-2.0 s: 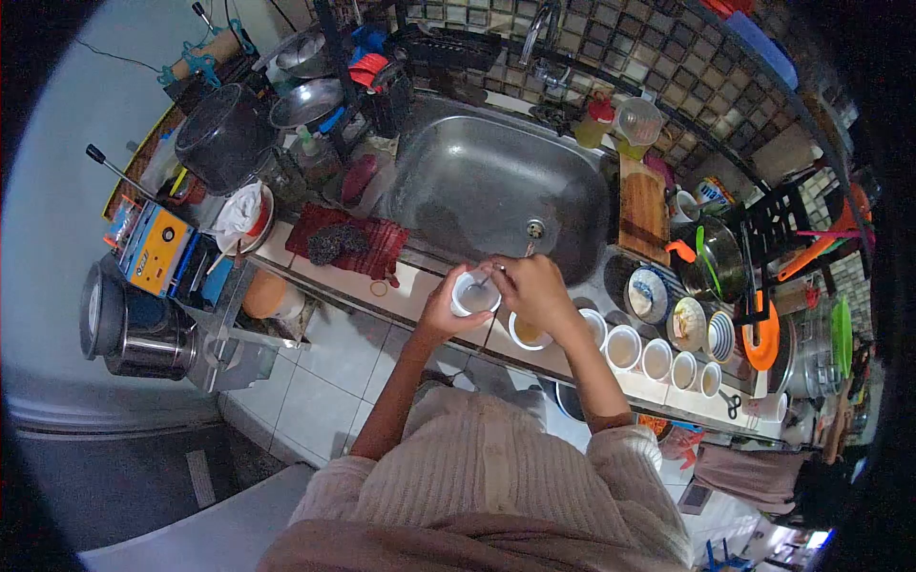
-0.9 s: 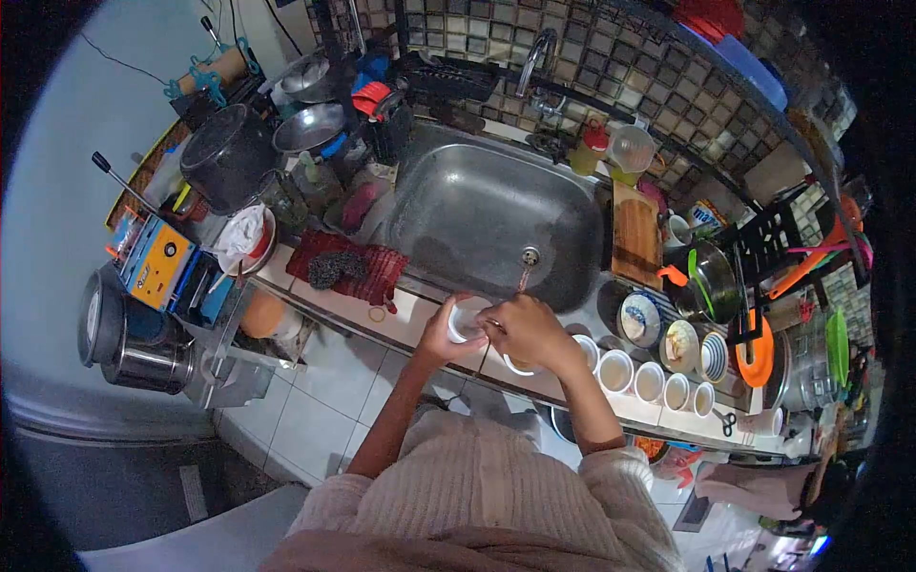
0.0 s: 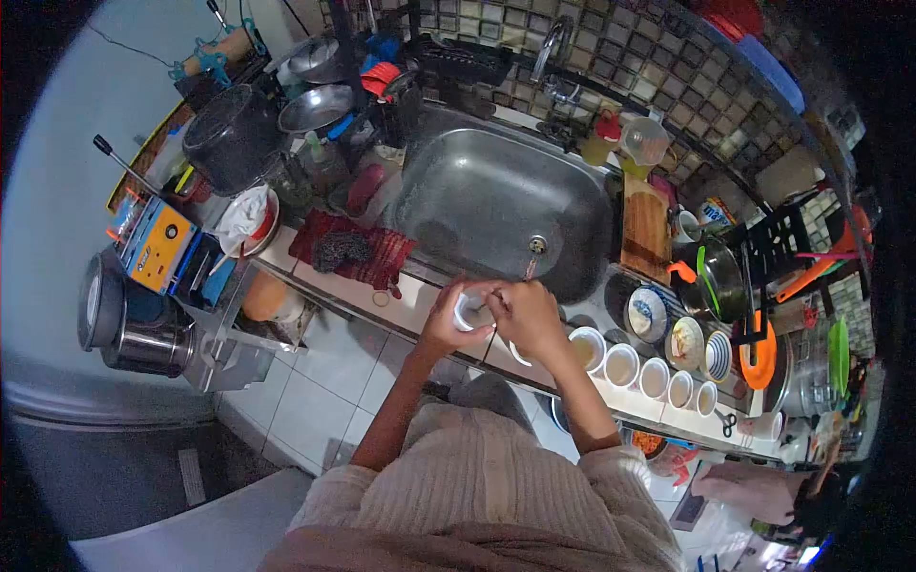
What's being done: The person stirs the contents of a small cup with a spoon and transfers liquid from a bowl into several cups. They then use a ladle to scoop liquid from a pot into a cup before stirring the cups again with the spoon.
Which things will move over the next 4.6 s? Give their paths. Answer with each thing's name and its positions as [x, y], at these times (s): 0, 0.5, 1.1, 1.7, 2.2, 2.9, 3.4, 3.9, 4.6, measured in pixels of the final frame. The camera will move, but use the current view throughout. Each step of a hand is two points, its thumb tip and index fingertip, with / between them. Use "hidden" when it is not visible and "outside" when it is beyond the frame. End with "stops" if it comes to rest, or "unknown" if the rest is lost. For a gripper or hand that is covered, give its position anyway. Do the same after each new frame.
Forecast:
metal spoon: [481, 305] [488, 293] [487, 290] [484, 286] [479, 297] [493, 302] [485, 298] stops
right hand: [490, 298]/[489, 295] [494, 282]/[489, 273] [484, 281]/[482, 271] [478, 273]/[476, 267] [477, 286]/[472, 278] [503, 298]/[504, 291] [488, 292]/[489, 292] [481, 284]/[491, 286] [487, 290]/[487, 288]

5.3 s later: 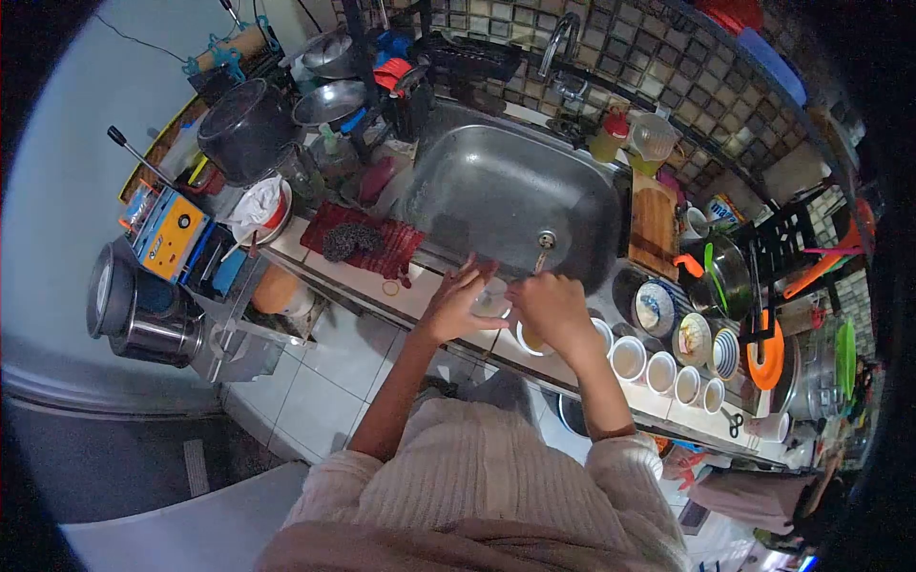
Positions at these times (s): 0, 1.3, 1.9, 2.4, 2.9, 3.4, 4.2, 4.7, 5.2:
right hand: [513, 300]/[519, 299] [502, 305]/[509, 302] [499, 295]/[507, 297] [500, 294]/[507, 294] [510, 302]/[509, 298] [512, 300]/[509, 292] [515, 295]/[510, 291] [498, 292]/[499, 286] [499, 290]/[497, 285]

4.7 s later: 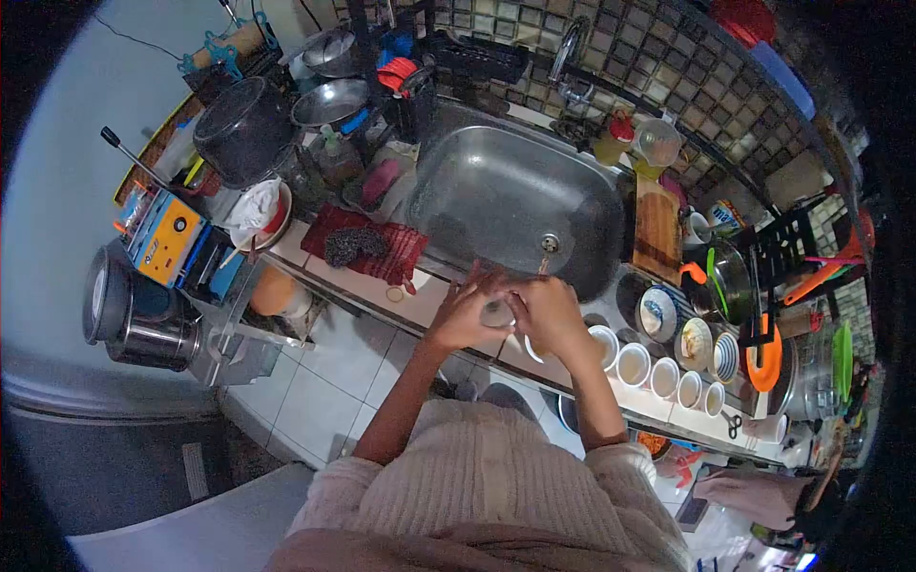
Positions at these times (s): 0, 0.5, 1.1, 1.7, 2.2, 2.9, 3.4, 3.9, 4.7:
left hand: [508, 333]/[501, 273] [508, 333]/[501, 272] [507, 330]/[501, 273] [508, 334]/[503, 277] [514, 345]/[500, 271] [502, 342]/[486, 273] [495, 334]/[491, 270] [501, 335]/[484, 272] [516, 350]/[506, 278]
right hand: [509, 302]/[509, 296] [509, 300]/[506, 294] [534, 311]/[539, 305] [522, 316]/[524, 304] [520, 344]/[514, 327] [519, 357]/[508, 333] [509, 350]/[511, 335] [518, 337]/[524, 326] [528, 312]/[518, 304]

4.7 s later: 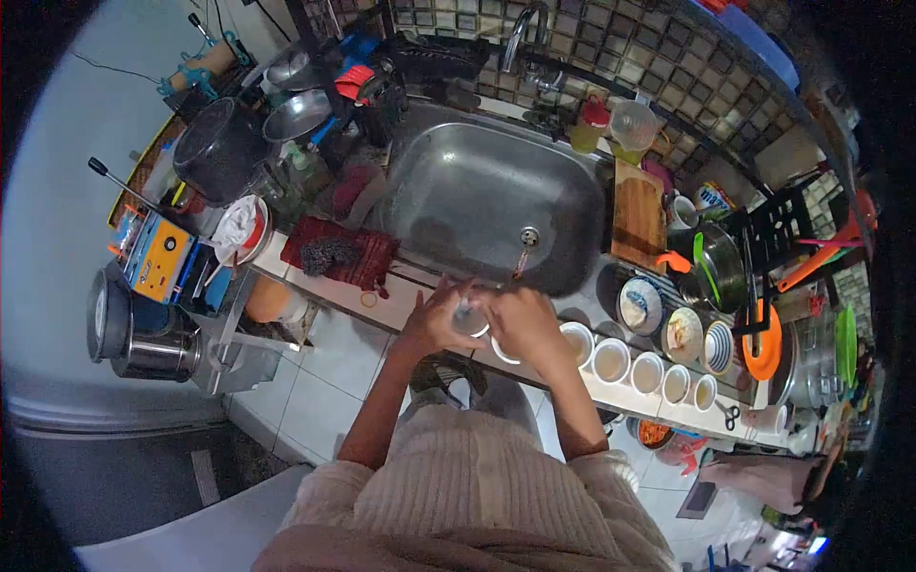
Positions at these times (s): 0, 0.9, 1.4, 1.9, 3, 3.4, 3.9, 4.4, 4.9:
right hand: [487, 314]/[477, 306] [480, 314]/[477, 305] [478, 320]/[479, 311] [487, 334]/[484, 325] [493, 319]/[479, 313] [485, 309]/[481, 305] [480, 305]/[471, 300] [469, 294]/[465, 292] [469, 286]/[469, 286]

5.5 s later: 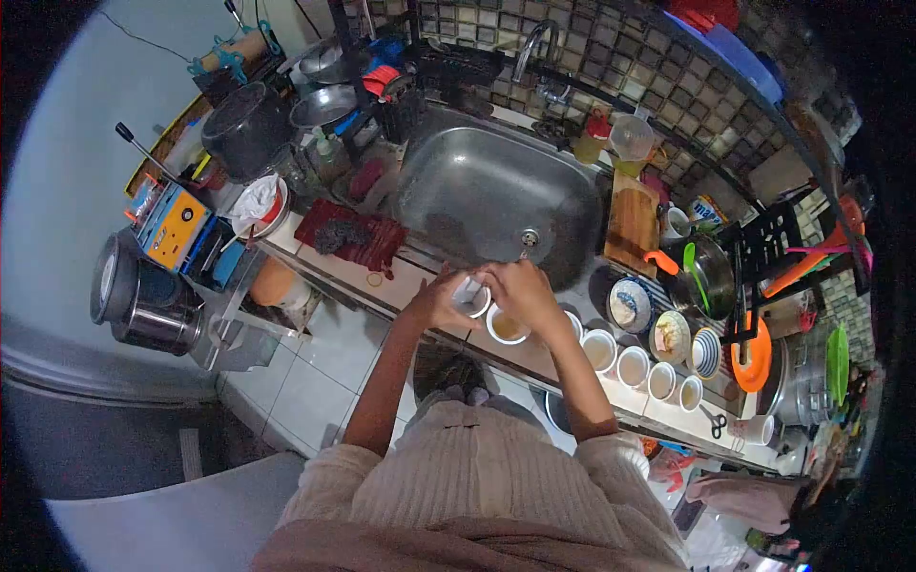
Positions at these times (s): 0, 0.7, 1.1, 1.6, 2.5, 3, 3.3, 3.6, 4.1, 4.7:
small white plastic cup: [469, 296] [451, 277] [435, 250] [540, 262] [693, 306] [701, 297] [697, 292] [701, 295] [694, 289] [691, 293]
metal spoon: [474, 283] [460, 251] [433, 232] [541, 242] [704, 271] [711, 272] [710, 269] [720, 258] [706, 267] [703, 270]
green plastic ladle: [694, 272] [694, 272] [694, 272] [694, 272] [706, 276] [724, 287] [732, 296] [717, 300] stops
left hand: [477, 333]/[476, 272] [470, 297]/[451, 253] [458, 268]/[430, 225] [559, 277]/[527, 232] [701, 326]/[691, 279] [709, 318]/[699, 278] [708, 312]/[694, 275] [711, 312]/[700, 275] [703, 309]/[694, 273] [700, 313]/[690, 279]
right hand: [482, 279]/[481, 277] [639, 357]/[656, 333] [730, 397]/[747, 381] [685, 303]/[697, 299] [719, 284]/[722, 282] [744, 292]/[743, 293] [757, 306]/[757, 305] [742, 325]/[745, 322] [734, 307]/[737, 306] [750, 311]/[749, 310]

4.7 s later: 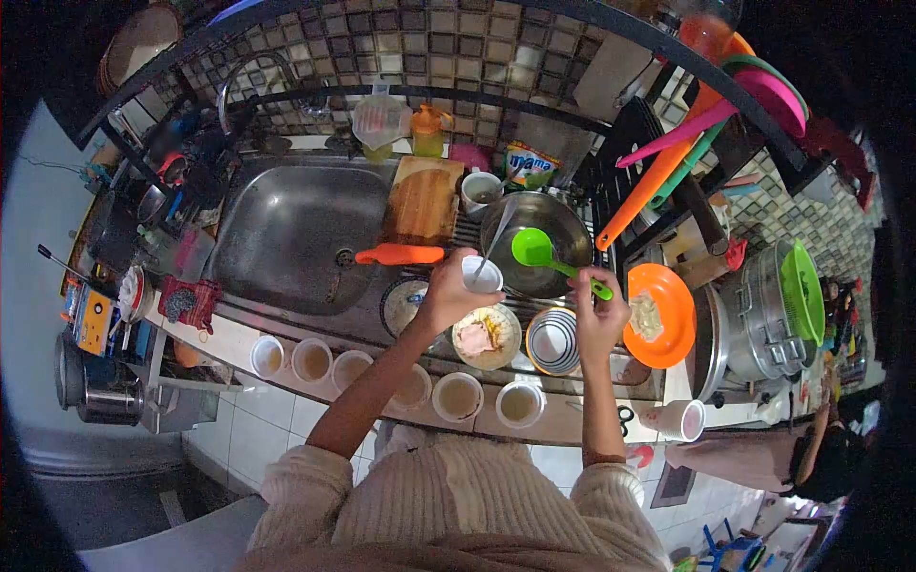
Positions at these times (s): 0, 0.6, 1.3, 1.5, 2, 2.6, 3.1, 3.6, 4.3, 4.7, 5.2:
small white plastic cup: [481, 276] [476, 271] [264, 361] [209, 377] [207, 345] [239, 340] [232, 343] [233, 344] [243, 337] [242, 338] [236, 342]
metal spoon: [494, 240] [485, 237] [267, 331] [195, 338] [198, 317] [239, 312] [219, 330] [219, 341] [230, 351] [229, 349] [222, 338]
left hand: [502, 298]/[477, 258] [499, 294]/[472, 246] [298, 380]/[255, 326] [241, 388]/[201, 349] [226, 353]/[201, 326] [252, 355]/[235, 318] stops
right hand: [580, 277]/[580, 276] [553, 313]/[560, 307] [554, 331]/[577, 296] [520, 344]/[540, 307] [344, 365]/[345, 328] [229, 306]/[236, 287] [216, 328]/[223, 322] [217, 343]/[218, 337] [230, 361]/[232, 352] [229, 359]/[225, 350] [223, 344]/[226, 338]

